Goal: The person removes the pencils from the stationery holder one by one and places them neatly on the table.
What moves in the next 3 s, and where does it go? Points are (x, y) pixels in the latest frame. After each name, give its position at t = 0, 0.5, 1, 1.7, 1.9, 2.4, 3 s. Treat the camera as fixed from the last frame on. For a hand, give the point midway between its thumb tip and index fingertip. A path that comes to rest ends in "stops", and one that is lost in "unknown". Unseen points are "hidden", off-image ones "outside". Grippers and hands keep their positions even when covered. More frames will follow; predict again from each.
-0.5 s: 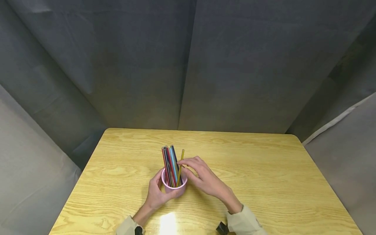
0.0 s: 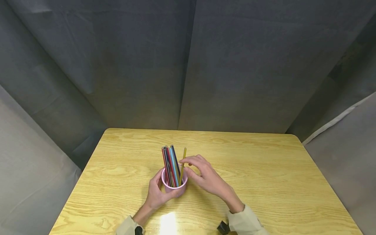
yellow pencil: (183, 168) (185, 165) (187, 163) (190, 160) (192, 159) (195, 156) (204, 154)
right hand: (188, 165) (190, 163) (192, 161) (198, 156) (199, 155) (204, 151) (211, 146)

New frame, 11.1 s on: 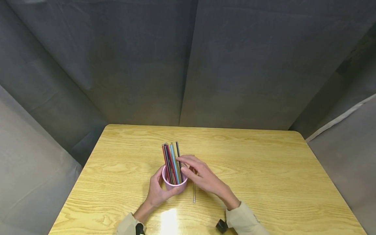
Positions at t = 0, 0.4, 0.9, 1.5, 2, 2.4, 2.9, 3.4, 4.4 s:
dark navy pencil: (180, 161) (182, 161) (184, 163) (185, 162) (187, 160) (188, 160) (191, 159) (196, 155) (201, 157)
right hand: (185, 162) (187, 162) (189, 163) (190, 162) (192, 161) (194, 160) (196, 158) (202, 153) (207, 151)

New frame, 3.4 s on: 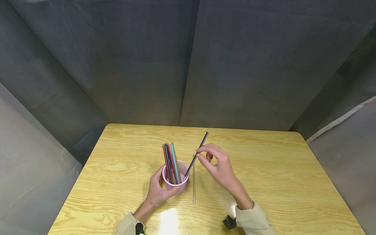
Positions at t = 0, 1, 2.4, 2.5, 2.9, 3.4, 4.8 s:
dark navy pencil: (196, 155) (201, 157) (199, 175) (199, 177) stops
right hand: (202, 153) (207, 151) (202, 166) (202, 167) (201, 168) (202, 169) (191, 160)

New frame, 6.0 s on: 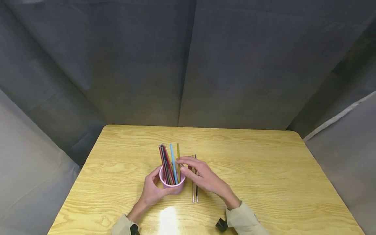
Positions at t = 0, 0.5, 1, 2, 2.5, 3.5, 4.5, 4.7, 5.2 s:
yellow pencil: (179, 164) (180, 165) (181, 166) (185, 161) (187, 160) (195, 155) (200, 159) (200, 161) (201, 169)
right hand: (184, 165) (185, 165) (186, 166) (191, 161) (194, 158) (203, 154) (205, 153) (205, 154) (204, 161)

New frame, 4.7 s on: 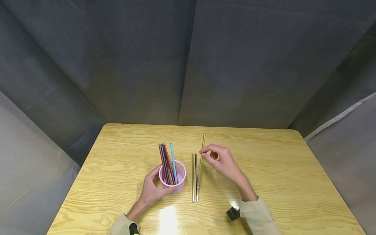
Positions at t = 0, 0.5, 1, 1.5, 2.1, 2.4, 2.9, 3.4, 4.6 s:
yellow pencil: (201, 161) (202, 168) (202, 171) (200, 176) stops
right hand: (206, 154) (205, 160) (205, 163) (204, 166) (203, 167) (203, 167) (203, 167) (203, 166) (191, 161)

